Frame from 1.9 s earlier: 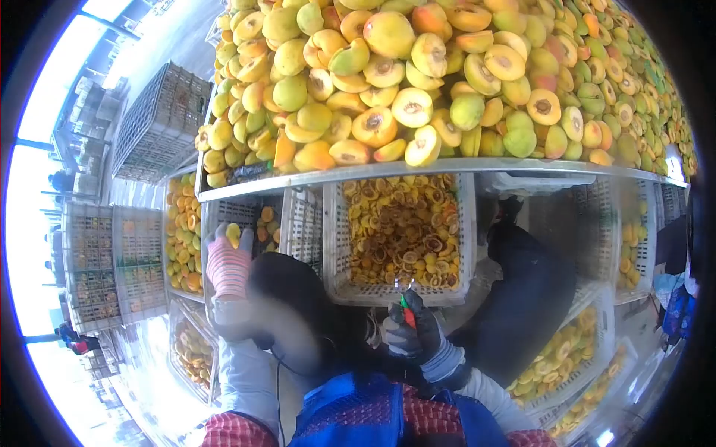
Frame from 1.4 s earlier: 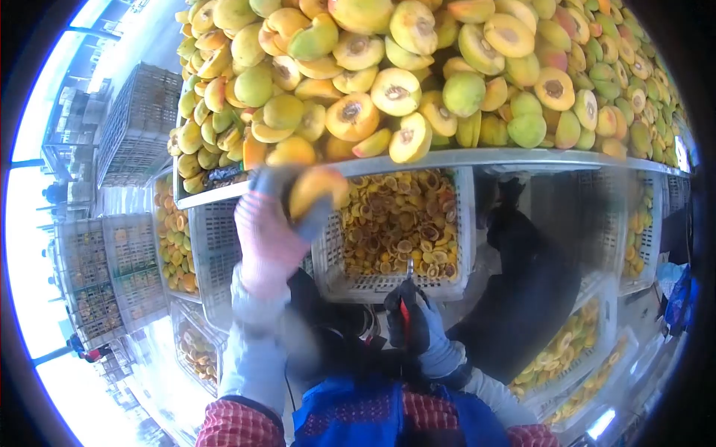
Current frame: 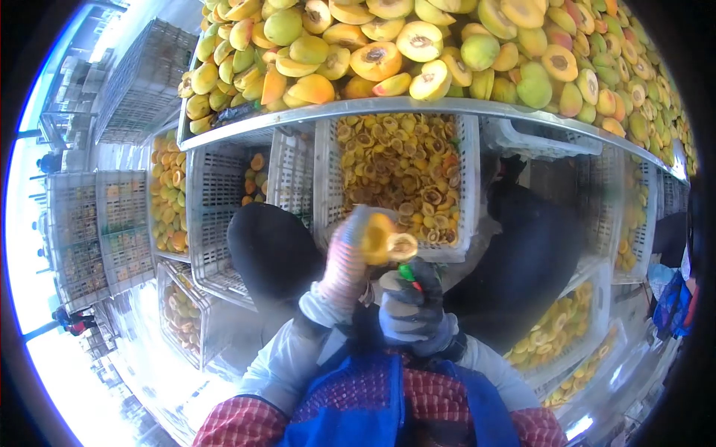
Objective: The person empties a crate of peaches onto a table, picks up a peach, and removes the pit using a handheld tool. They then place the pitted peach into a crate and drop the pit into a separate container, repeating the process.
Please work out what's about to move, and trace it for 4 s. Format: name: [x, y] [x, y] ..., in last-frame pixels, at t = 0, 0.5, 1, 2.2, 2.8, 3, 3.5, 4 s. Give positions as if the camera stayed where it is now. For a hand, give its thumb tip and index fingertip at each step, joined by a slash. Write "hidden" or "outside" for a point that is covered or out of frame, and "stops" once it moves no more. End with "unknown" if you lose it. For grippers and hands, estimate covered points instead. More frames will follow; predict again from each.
pitting tool with red and green handle: [408, 274] [399, 252] [414, 247] [391, 261] [423, 268] [398, 264] [401, 242] [410, 220]
orange-yellow peach half: [310, 89] hidden hidden [388, 229] [383, 243] [267, 214] hidden hidden
yellow-green peach half: [309, 50] [309, 50] [309, 50] [309, 50] [309, 50] [309, 50] [312, 55] [378, 177]
peach pit with flesh: hidden hidden hidden hidden [412, 237] [457, 196] hidden hidden
left hand: [356, 210]/[380, 218] [327, 117]/[327, 75] [287, 112]/[314, 89] [378, 215]/[382, 207] [366, 223]/[383, 224] [248, 198]/[261, 191] [323, 64]/[294, 37] [366, 155]/[374, 143]
right hand: [417, 256]/[415, 294] [405, 236]/[389, 261] [415, 231]/[398, 250] [391, 269]/[382, 274] [427, 244]/[419, 285] [406, 245]/[398, 272] [405, 227]/[386, 253] [415, 232]/[396, 229]

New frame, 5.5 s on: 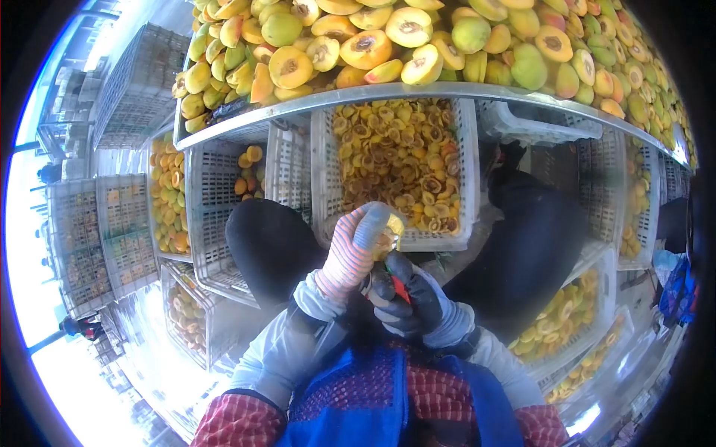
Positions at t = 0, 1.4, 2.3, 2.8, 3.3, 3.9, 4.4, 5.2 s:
pitting tool with red and green handle: [396, 279] [399, 224] [392, 252] [392, 279] [403, 251] [400, 234] [383, 237] [391, 253]
yellow peach half: [291, 67] [372, 187] [381, 221] [388, 231] [284, 216] hidden hidden hidden
orange peach half: [261, 84] [261, 84] [261, 84] [261, 84] [261, 84] [278, 73] [373, 201] [378, 225]
left hand: [383, 210]/[395, 220] [374, 167]/[365, 153] [369, 206]/[380, 202] [389, 215]/[395, 215] [259, 200]/[275, 193] [298, 87]/[280, 67] [372, 202]/[371, 172] [362, 213]/[373, 205]
right hand: [400, 257]/[383, 288] [396, 237]/[385, 223] [376, 266]/[384, 247] [396, 259]/[377, 279] [409, 236]/[405, 264] [404, 216]/[385, 238] [382, 249]/[372, 235] [378, 268]/[381, 248]

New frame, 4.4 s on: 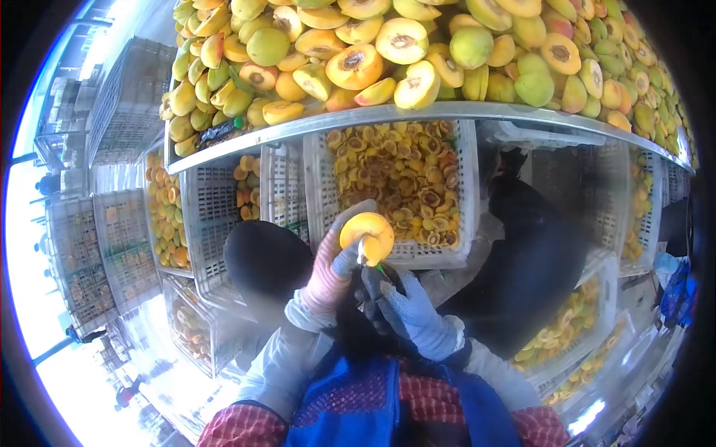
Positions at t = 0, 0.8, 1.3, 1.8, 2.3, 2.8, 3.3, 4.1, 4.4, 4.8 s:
pitting tool with red and green handle: [378, 269] [386, 287] [391, 288] [383, 296] [407, 301] [387, 278] [405, 256] [378, 279] [383, 280] [383, 288]
orange peach half: [367, 237] [372, 262] [380, 265] [381, 270] [378, 259] hidden hidden hidden hidden hidden
pale yellow peach half: [312, 80] [312, 80] [312, 80] [312, 80] [312, 80] [312, 80] [353, 183] [365, 252] [370, 258] [380, 268]
left hand: [364, 244]/[364, 205] [354, 254]/[367, 241] [363, 254]/[375, 245] [369, 256]/[381, 249] [358, 243]/[388, 248] [266, 135]/[248, 115] [369, 168]/[345, 153] [337, 244]/[353, 233] [346, 254]/[356, 240] [372, 246]/[385, 251]
right hand: [377, 283]/[367, 266] [372, 303]/[376, 281] [378, 304]/[382, 278] [387, 304]/[371, 299] [418, 280]/[411, 320] [396, 256]/[378, 282] [405, 266]/[393, 252] [377, 294]/[368, 276] [373, 297]/[373, 276] [382, 298]/[373, 284]

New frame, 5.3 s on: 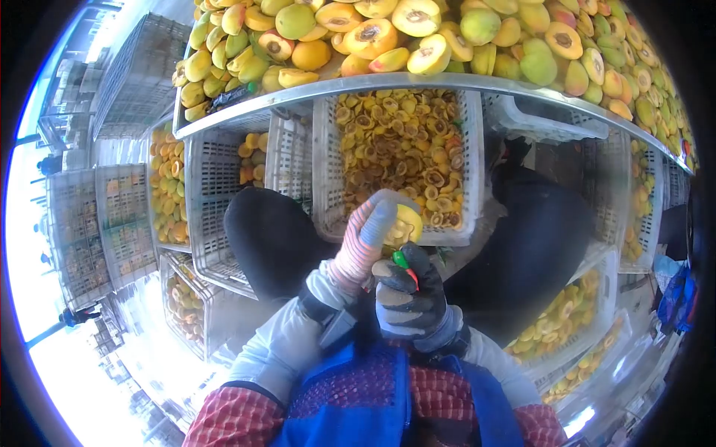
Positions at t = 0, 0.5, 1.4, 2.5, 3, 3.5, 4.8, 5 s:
pitting tool with red and green handle: [404, 265] [414, 253] [409, 222] [398, 240] [400, 246] [396, 257] [410, 225] [420, 208]
pale yellow peach half: [402, 225] [377, 227] hidden hidden hidden hidden hidden hidden
yellow peach half: [298, 77] [298, 77] [299, 69] [389, 212] [393, 216] [395, 226] hidden hidden
large orange peach half: [370, 38] [370, 38] [370, 38] [370, 38] [370, 38] [370, 38] [357, 40] [346, 99]
left hand: [388, 202]/[409, 208] [360, 202]/[384, 207] [321, 66]/[295, 50] [374, 191]/[386, 189] [379, 193]/[389, 193] [385, 205]/[394, 208] [358, 55]/[349, 23] [345, 110]/[331, 63]
right hand: [409, 246]/[409, 283] [418, 235]/[413, 272] [411, 209]/[391, 220] [385, 260]/[390, 234] [385, 266]/[385, 244] [393, 264]/[383, 266] [422, 212]/[395, 227] [425, 202]/[403, 201]

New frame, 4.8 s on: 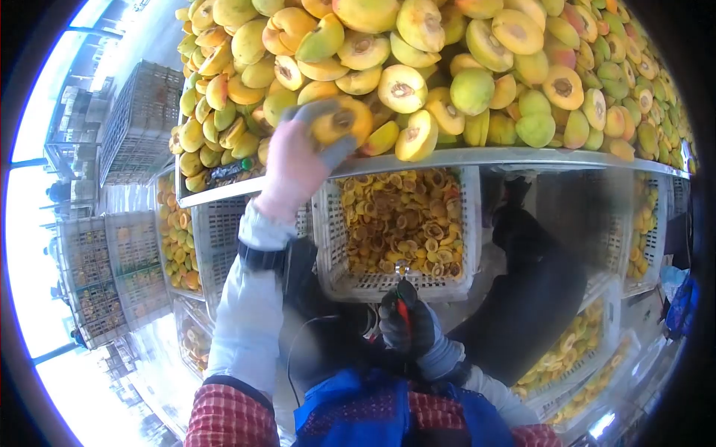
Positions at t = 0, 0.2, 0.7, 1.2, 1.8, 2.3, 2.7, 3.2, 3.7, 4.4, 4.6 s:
pitting tool with red and green handle: [403, 304] [412, 288] [427, 294] [433, 278] [406, 292] [384, 315] [392, 311] [394, 304] [389, 330] [410, 324] [400, 319]
large orange peach half: [341, 122] [334, 198] [383, 262] [395, 237] [374, 271] [375, 296] [375, 298] [379, 299] [378, 302] [370, 296] [319, 294]
left hand: [343, 143]/[330, 104] [334, 211]/[314, 167] [379, 255]/[367, 243] [394, 252]/[391, 230] [362, 278]/[358, 248] [353, 295]/[365, 271] [361, 296]/[365, 274] [375, 291]/[382, 274] [376, 291]/[383, 285] [346, 280]/[374, 280] [282, 287]/[299, 275]
right hand: [414, 292]/[389, 307] [415, 286]/[397, 279] [428, 279]/[415, 276] [431, 266]/[421, 266] [399, 302]/[392, 290] [381, 332]/[386, 313] [384, 328]/[389, 313] [393, 320]/[390, 311] [393, 327]/[382, 329] [418, 310]/[404, 345] [411, 300]/[397, 332]

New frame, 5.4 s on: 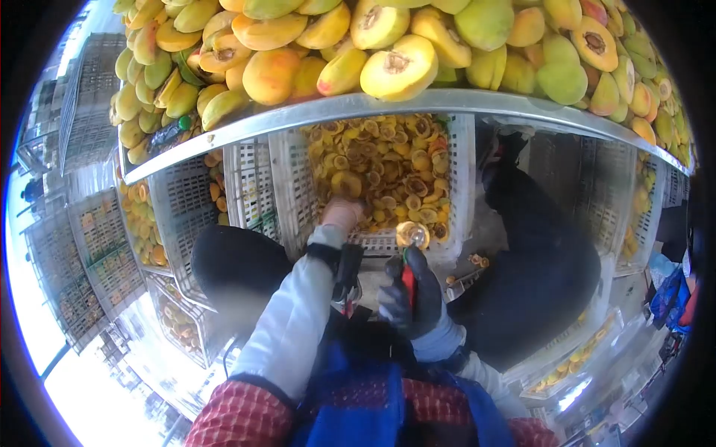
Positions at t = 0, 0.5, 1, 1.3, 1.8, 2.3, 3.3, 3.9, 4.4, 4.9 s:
pitting tool with red and green handle: [409, 268] [362, 273] [364, 292] [359, 304] [370, 315] [384, 283] [392, 262] [368, 294] [374, 291] [372, 299]
yellow peach half: hidden [343, 263] [348, 283] [351, 285] [370, 276] hidden hidden hidden hidden hidden
red-blushed yellow peach half: [346, 184] [346, 184] [346, 184] [346, 184] [346, 184] [346, 184] [361, 252] [350, 288] [351, 298] [352, 308]
left hand: [365, 203]/[357, 200] [315, 250]/[327, 234] [328, 275]/[341, 253] [351, 269]/[365, 261] [345, 258]/[374, 255] [209, 207]/[194, 199] [347, 247]/[352, 214] [325, 283]/[333, 245] [320, 295]/[333, 253] [349, 294]/[364, 265]
right hand: [417, 251]/[393, 273] [365, 289]/[350, 280] [356, 308]/[354, 295] [365, 313]/[353, 311] [381, 296]/[380, 337] [391, 264]/[376, 292] [383, 272]/[377, 265] [359, 318]/[364, 293] [363, 319]/[362, 299] [368, 319]/[362, 301]

